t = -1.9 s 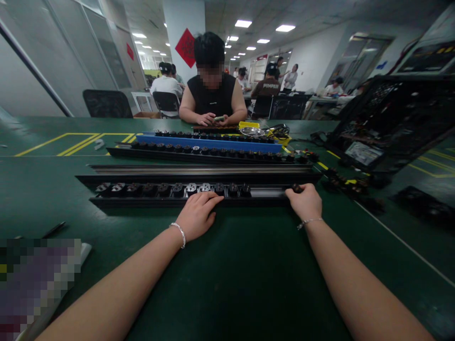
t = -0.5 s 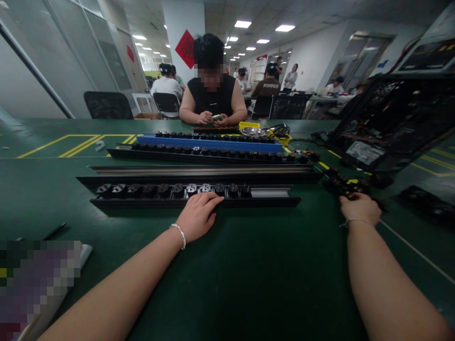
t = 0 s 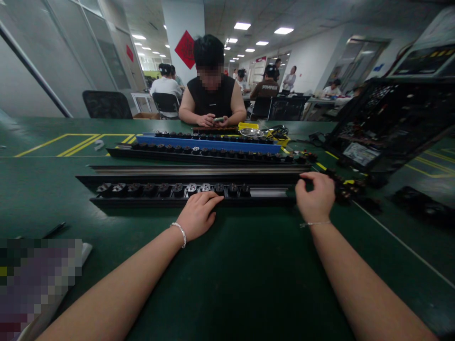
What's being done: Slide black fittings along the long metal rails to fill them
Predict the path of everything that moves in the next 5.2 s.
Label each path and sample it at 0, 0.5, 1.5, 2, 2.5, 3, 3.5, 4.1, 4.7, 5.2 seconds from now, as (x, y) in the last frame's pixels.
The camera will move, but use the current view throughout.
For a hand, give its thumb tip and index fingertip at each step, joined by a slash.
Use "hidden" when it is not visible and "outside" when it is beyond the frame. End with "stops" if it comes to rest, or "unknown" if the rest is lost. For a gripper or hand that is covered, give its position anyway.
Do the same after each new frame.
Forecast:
black plastic fitting: (245, 190) (246, 189) (256, 191) (260, 190) (264, 190) (270, 190) (274, 191) (281, 190) (287, 191) (290, 190)
right hand: (302, 181)/(300, 175) (243, 192)/(246, 187) (250, 191)/(252, 187) (255, 191)/(257, 187) (259, 191)/(261, 187) (265, 191)/(266, 187) (268, 191)/(269, 187) (275, 190)/(276, 188) (281, 190)/(281, 187) (285, 190)/(285, 188)

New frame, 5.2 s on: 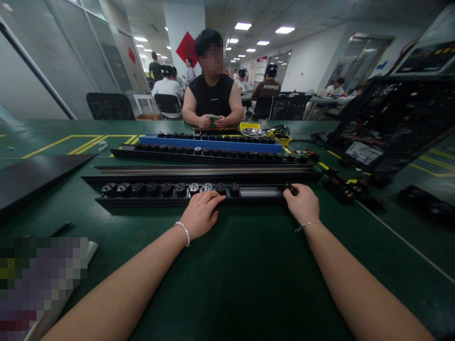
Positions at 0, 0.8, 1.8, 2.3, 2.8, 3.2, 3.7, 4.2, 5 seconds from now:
black plastic fitting: (292, 189) (297, 190) (305, 189) hidden hidden hidden hidden hidden hidden
black plastic fitting: (235, 189) (235, 189) (235, 189) (235, 189) (235, 189) (235, 189) (237, 190) (239, 190) (245, 189)
right hand: (287, 189)/(287, 188) (292, 190)/(293, 187) (298, 190)/(300, 187) unknown

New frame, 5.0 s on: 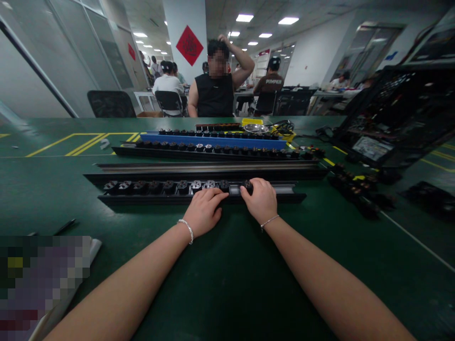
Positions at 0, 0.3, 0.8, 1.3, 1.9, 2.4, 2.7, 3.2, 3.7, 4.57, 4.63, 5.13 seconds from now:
black plastic fitting: (248, 187) (251, 187) (254, 187) (257, 187) (260, 187) (262, 186) (264, 187) (267, 187) (269, 186) (275, 185) (276, 186) (279, 185)
right hand: (243, 187)/(248, 184) (245, 187)/(250, 184) (249, 187)/(252, 185) (251, 186)/(255, 185) (255, 186)/(258, 185) (257, 186)/(260, 184) (259, 186)/(262, 184) (262, 186)/(264, 185) (264, 186)/(266, 185) (270, 186)/(271, 189) (270, 186)/(272, 189) (274, 186)/(276, 188)

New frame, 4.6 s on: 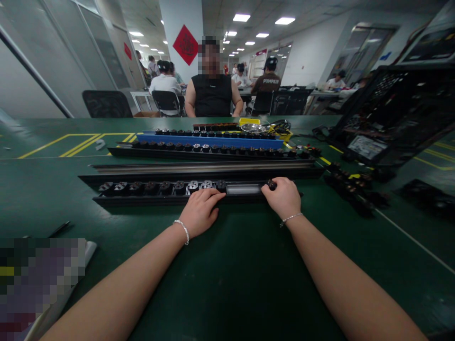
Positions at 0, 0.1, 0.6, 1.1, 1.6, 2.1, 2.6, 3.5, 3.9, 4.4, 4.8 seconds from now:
black plastic fitting: (272, 185) (272, 185) (276, 184) (279, 184) (282, 183) (285, 182) (289, 182) (297, 182) (301, 182) (327, 184) (328, 179)

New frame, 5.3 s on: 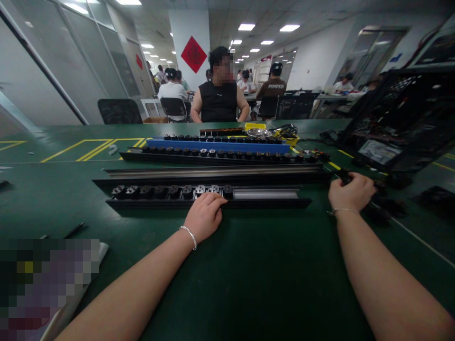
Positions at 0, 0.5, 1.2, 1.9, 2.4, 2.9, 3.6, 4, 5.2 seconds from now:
black plastic fitting: (228, 191) (228, 190) (231, 192) (234, 192) (236, 191) (240, 191) (246, 191) (248, 191) (258, 191)
right hand: (339, 181)/(346, 173) (230, 195)/(234, 187) (227, 193)/(232, 188) (231, 192)/(235, 189) (233, 192)/(237, 189) (238, 192)/(242, 189) (243, 191)/(246, 189) (245, 191)/(248, 189) (254, 191)/(256, 190)

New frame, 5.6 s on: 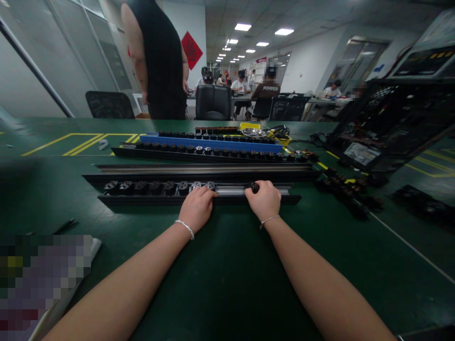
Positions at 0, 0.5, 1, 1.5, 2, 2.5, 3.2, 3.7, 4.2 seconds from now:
black plastic fitting: (255, 188) (259, 187) (261, 189) (261, 190) (261, 189) (265, 188) (269, 188) (272, 188) (277, 187)
right hand: (251, 189)/(253, 187) (255, 188)/(257, 187) (257, 190)/(260, 188) (257, 189)/(259, 190) (257, 189)/(260, 190) (261, 189)/(264, 188) (264, 188)/(267, 188) (268, 189)/(271, 188) (272, 189)/(275, 188)

